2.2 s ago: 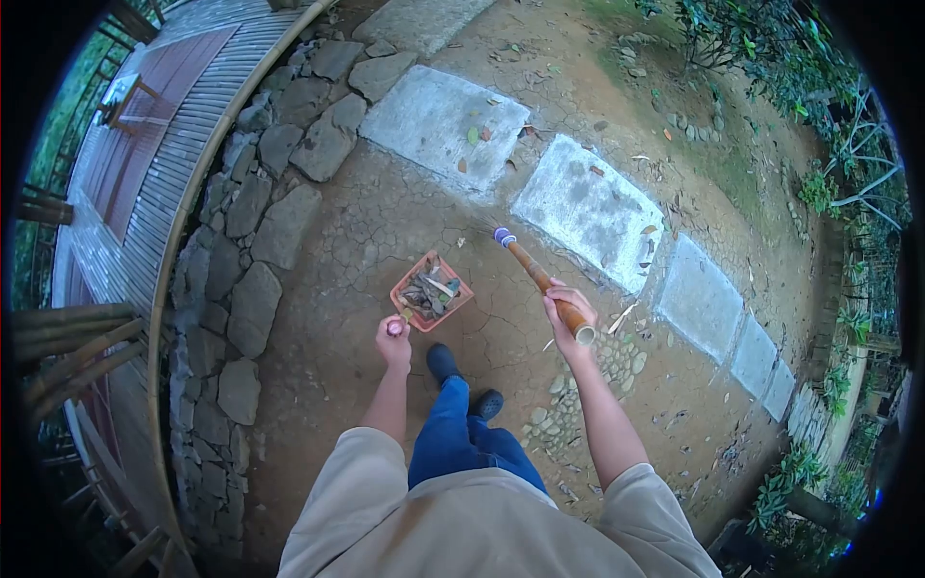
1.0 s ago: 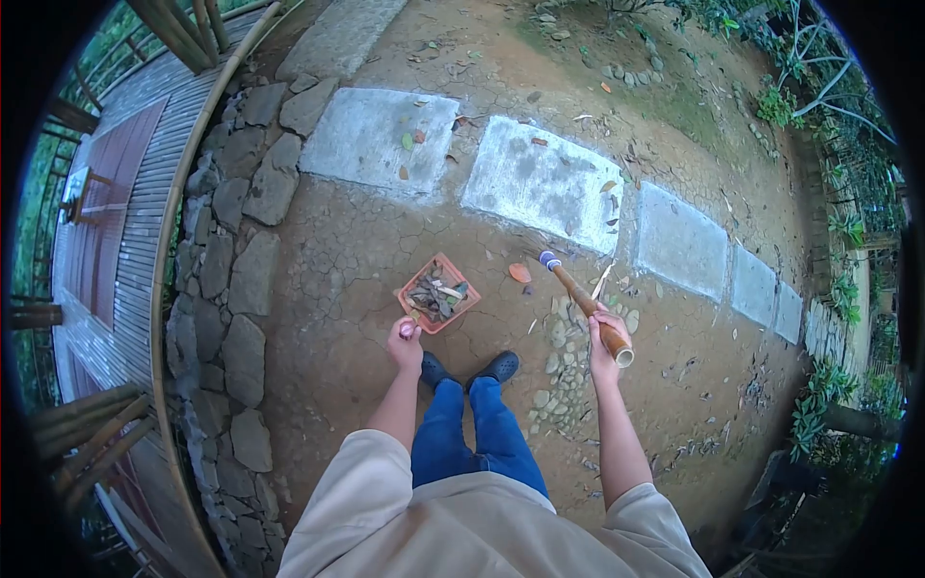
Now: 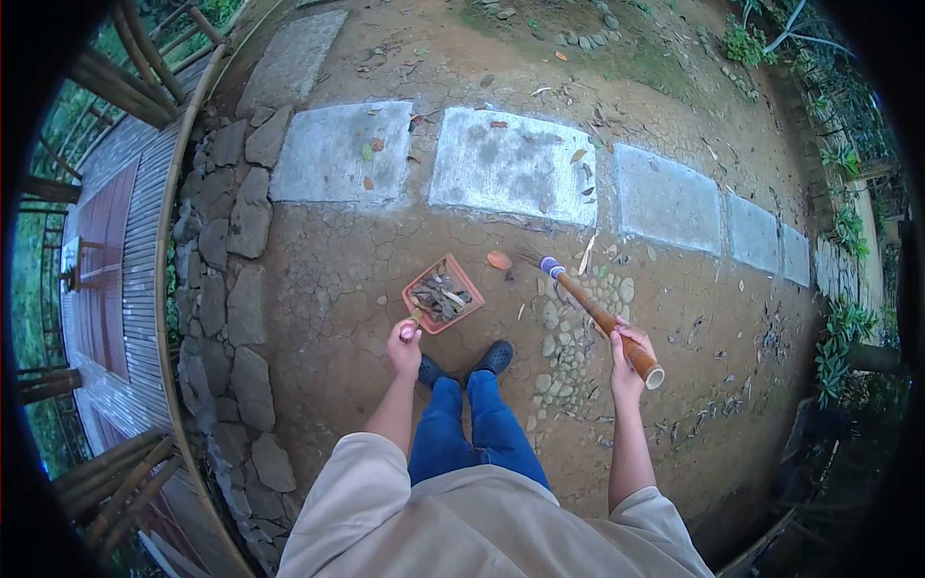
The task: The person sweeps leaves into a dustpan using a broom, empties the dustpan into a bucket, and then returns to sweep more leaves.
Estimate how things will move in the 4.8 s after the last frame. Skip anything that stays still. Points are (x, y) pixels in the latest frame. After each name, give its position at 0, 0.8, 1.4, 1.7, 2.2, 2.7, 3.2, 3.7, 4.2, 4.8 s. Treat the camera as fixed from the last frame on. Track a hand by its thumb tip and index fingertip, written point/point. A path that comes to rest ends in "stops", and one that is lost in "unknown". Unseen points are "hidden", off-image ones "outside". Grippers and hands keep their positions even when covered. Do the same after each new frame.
bamboo-handled broom: (587, 305) (623, 337) (639, 377) (604, 403) (604, 439) (644, 391) (621, 404) (640, 405) (601, 416) (617, 389)
orange long-handled dustpan: (441, 295) (477, 299) (493, 322) (490, 336) (488, 340) (504, 328) (511, 322) (511, 326) (499, 332) (485, 325)
pile of dry brown leaves: (439, 298) (474, 304) (490, 326) (486, 340) (486, 344) (502, 329) (507, 325) (509, 328) (496, 334) (483, 325)
orange leaf: (499, 260) (463, 279) (486, 293) (487, 305) (485, 305) (496, 294) (499, 293) (501, 292) (493, 300) (483, 292)
left hand: (419, 332)/(411, 323) (448, 333)/(442, 322) (452, 349)/(449, 337) (453, 354)/(451, 342) (450, 360)/(446, 349) (473, 349)/(471, 336) (480, 344)/(478, 330) (472, 347)/(469, 335) (462, 348)/(458, 336) (452, 345)/(447, 333)
right hand: (614, 334)/(618, 332) (652, 366)/(659, 362) (647, 406)/(652, 406) (599, 432)/(604, 433) (616, 473)/(623, 474) (644, 418)/(649, 420) (639, 429)/(646, 426) (649, 432)/(655, 431) (608, 442)/(614, 442) (624, 419)/(630, 418)

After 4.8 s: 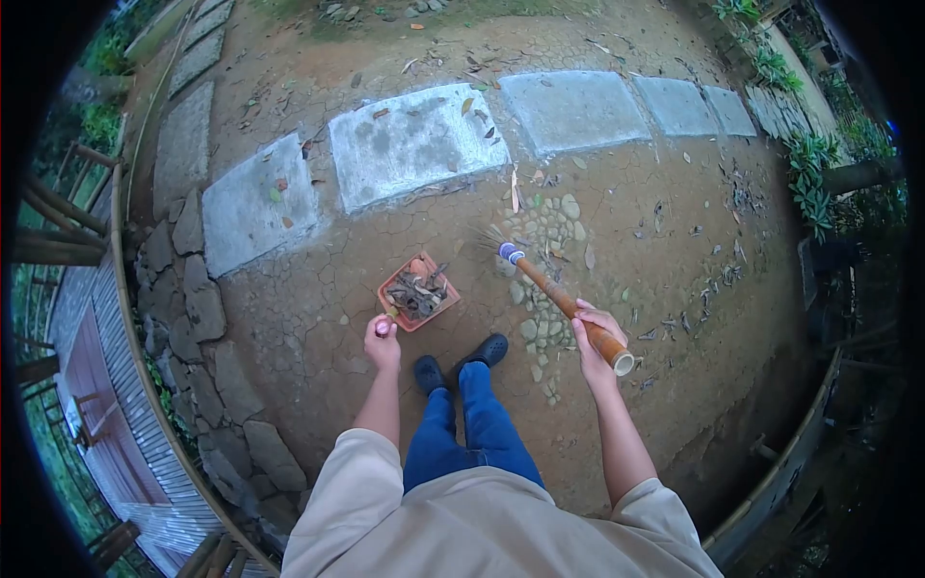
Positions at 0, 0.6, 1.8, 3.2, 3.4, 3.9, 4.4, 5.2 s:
bamboo-handled broom: (551, 292) (526, 334) (582, 386) (687, 547) (684, 554) (714, 536) (745, 522) (795, 473)
orange long-handled dustpan: (416, 293) (412, 294) (424, 332) (585, 441) (624, 444) (709, 438) (747, 423) (797, 408)
pile of dry brown leaves: (415, 295) (408, 300) (420, 336) (580, 444) (621, 445) (707, 439) (746, 423) (796, 409)
orange leaf: (419, 267) (411, 271) (430, 306) (602, 422) (641, 426) (724, 426) (756, 418) (802, 403)
left hand: (394, 326)/(384, 317) (395, 327)/(383, 318) (396, 350)/(386, 339) (565, 435)/(559, 422) (604, 426)/(606, 412) (709, 418)/(715, 405) (752, 402)/(757, 394) (804, 388)/(807, 382)
right hand: (576, 321)/(581, 317) (561, 360)/(565, 354) (603, 409)/(609, 412) (690, 551)/(694, 554) (684, 559)/(693, 561) (714, 544)/(722, 548) (741, 533)/(744, 539) (794, 478)/(797, 481)

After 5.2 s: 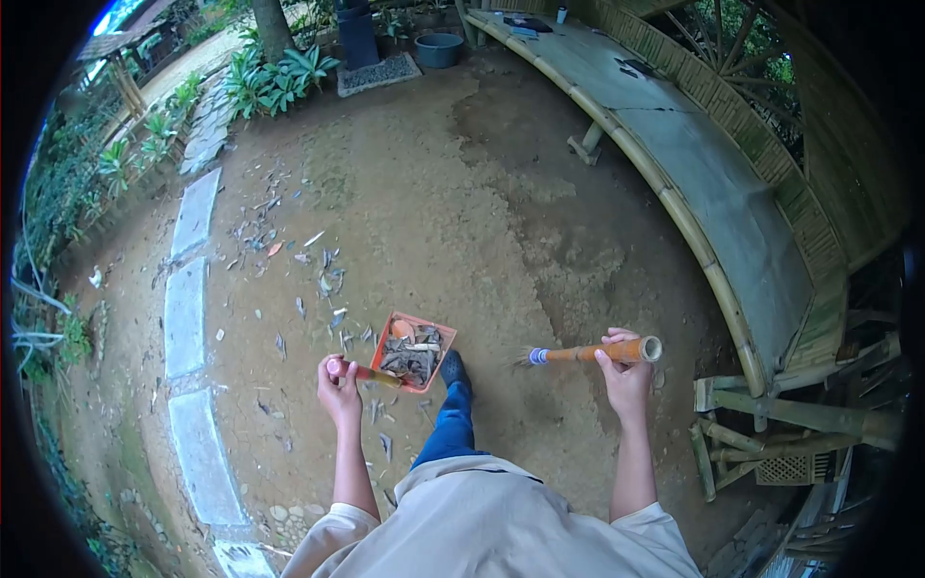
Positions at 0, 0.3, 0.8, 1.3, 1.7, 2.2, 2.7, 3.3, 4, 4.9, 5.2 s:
bamboo-handled broom: (584, 353) (551, 220) (513, 100) (480, 39) (458, 22) (446, 7) outside outside outside stops
orange long-handled dustpan: (410, 354) (407, 243) (408, 134) (406, 73) (395, 51) (395, 28) (404, 8) outside outside outside outside
pile of dry brown leaves: (410, 358) (414, 296) (408, 216) (401, 157) (397, 127) (395, 95) (398, 64) (402, 42) (422, 19) (439, 37) (435, 40)
orange leaf: (402, 329) (401, 222) (403, 121) (399, 66) (390, 46) (392, 24) (403, 4) outside hidden hidden hidden
left hand: (353, 364)/(340, 358) (356, 253)/(345, 246) (368, 142)/(361, 137) (378, 76)/(369, 74) (375, 55)/(369, 53) (379, 30)/(375, 29) (390, 8)/(386, 6) outside outside outside outside
right hand: (599, 354)/(613, 339) (569, 213)/(580, 200) (525, 99)/(533, 91) (487, 38)/(492, 33) (466, 19)/(470, 15) (453, 4)/(457, 1) outside outside stops

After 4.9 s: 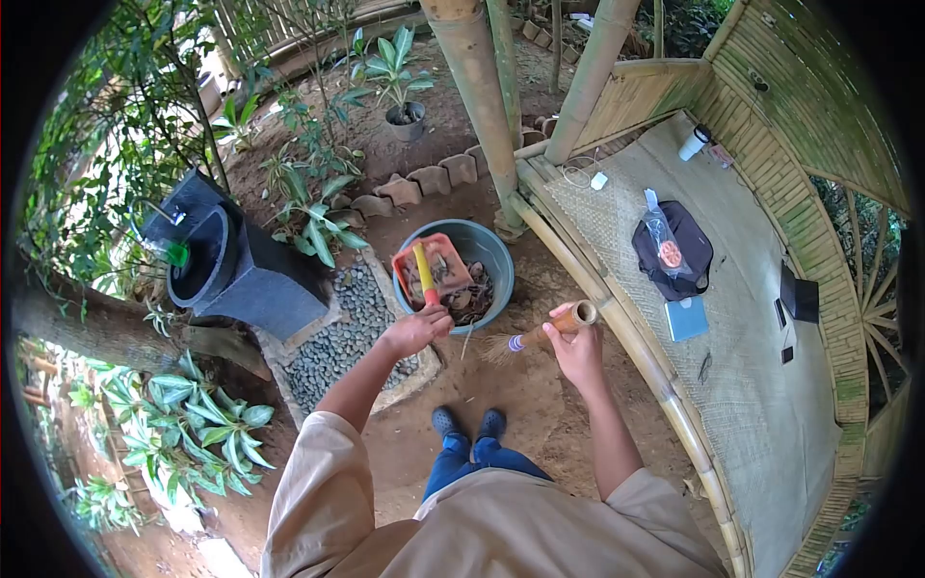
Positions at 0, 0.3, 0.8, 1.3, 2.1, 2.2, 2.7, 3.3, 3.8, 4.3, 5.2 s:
bamboo-handled broom: (541, 334) (535, 338) (539, 332) (545, 344) (426, 470) (408, 500) outside outside outside outside outside
orange long-handled dustpan: (432, 270) (450, 272) (439, 261) (466, 284) (310, 491) (315, 539) outside outside outside outside outside
left hand: (436, 331)/(445, 325) (439, 327)/(446, 321) (444, 326)/(453, 321) (437, 298)/(440, 290) (311, 516)/(294, 519) (321, 556)/(306, 560) outside outside outside outside outside
right hand: (548, 326)/(558, 315) (543, 326)/(555, 315) (547, 326)/(556, 316) (551, 331)/(564, 320) (425, 451)/(423, 435) (409, 481)/(401, 472) outside outside outside outside outside

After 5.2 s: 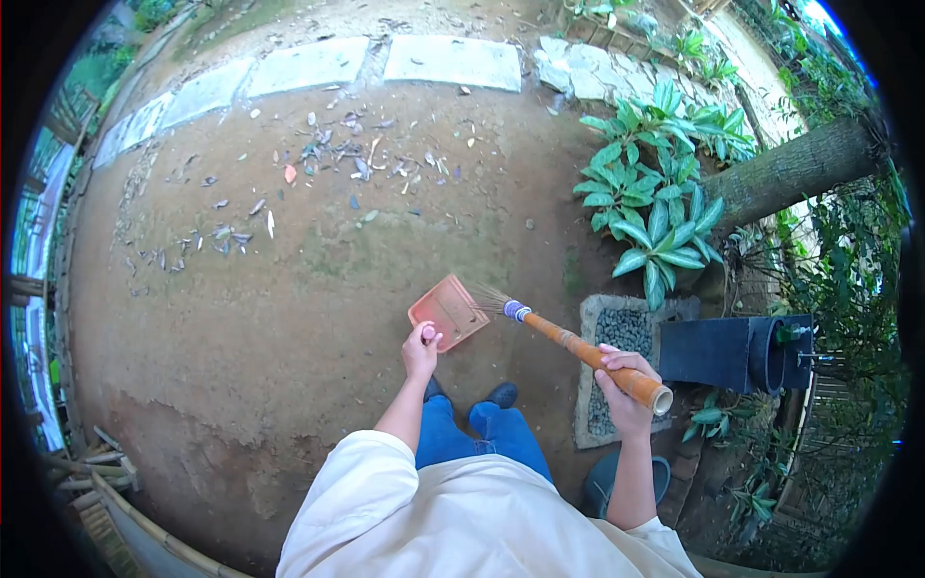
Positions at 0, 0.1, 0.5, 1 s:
bamboo-handled broom: (567, 340) (567, 334) (540, 258) (479, 125)
orange long-handled dustpan: (448, 314) (440, 312) (412, 274) (375, 203)
left hand: (440, 336)/(430, 325) (431, 328)/(419, 318) (392, 286)/(378, 278) (365, 225)/(353, 219)
right hand: (599, 371)/(611, 368) (599, 365)/(611, 363) (572, 283)/(583, 278) (496, 137)/(501, 131)

